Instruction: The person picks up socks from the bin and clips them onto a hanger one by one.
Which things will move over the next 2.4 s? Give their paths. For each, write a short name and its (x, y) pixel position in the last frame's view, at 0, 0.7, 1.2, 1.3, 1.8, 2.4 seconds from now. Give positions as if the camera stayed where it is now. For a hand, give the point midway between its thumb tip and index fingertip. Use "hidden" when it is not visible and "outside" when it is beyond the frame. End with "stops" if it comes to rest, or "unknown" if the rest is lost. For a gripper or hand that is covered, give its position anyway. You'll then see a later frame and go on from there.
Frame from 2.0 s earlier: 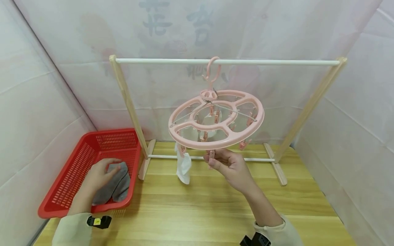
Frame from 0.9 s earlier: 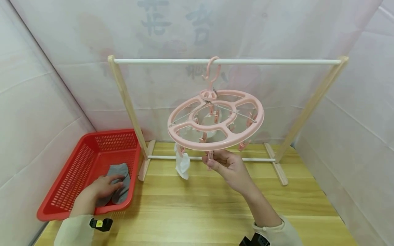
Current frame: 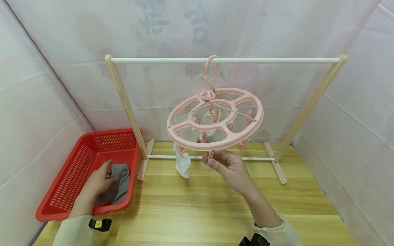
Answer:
gray sock: (115, 181) (116, 182) (116, 182) (117, 182) (122, 173) hidden
left hand: (119, 171) (120, 171) (123, 173) (123, 172) (125, 162) unknown

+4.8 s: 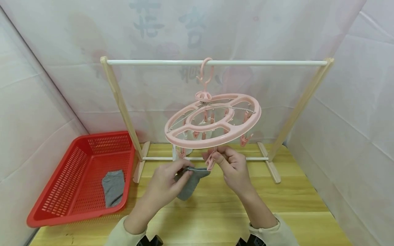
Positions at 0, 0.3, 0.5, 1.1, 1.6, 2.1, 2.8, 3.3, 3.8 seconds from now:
gray sock: (191, 182) (194, 182) (195, 181) (198, 179) (198, 179) (198, 180) (205, 177) stops
left hand: (199, 171) (202, 169) (203, 169) (207, 167) (208, 166) (207, 167) (204, 156) (208, 143) unknown

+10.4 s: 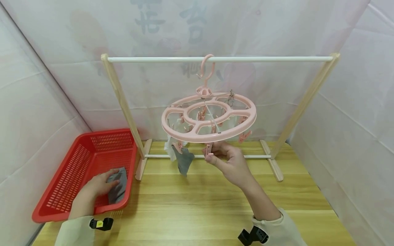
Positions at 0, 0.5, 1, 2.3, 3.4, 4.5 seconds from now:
gray sock: (118, 185) (118, 185) (118, 185) (126, 162) (175, 171) hidden
left hand: (123, 177) (128, 179) (129, 176) (130, 154) (179, 161) unknown

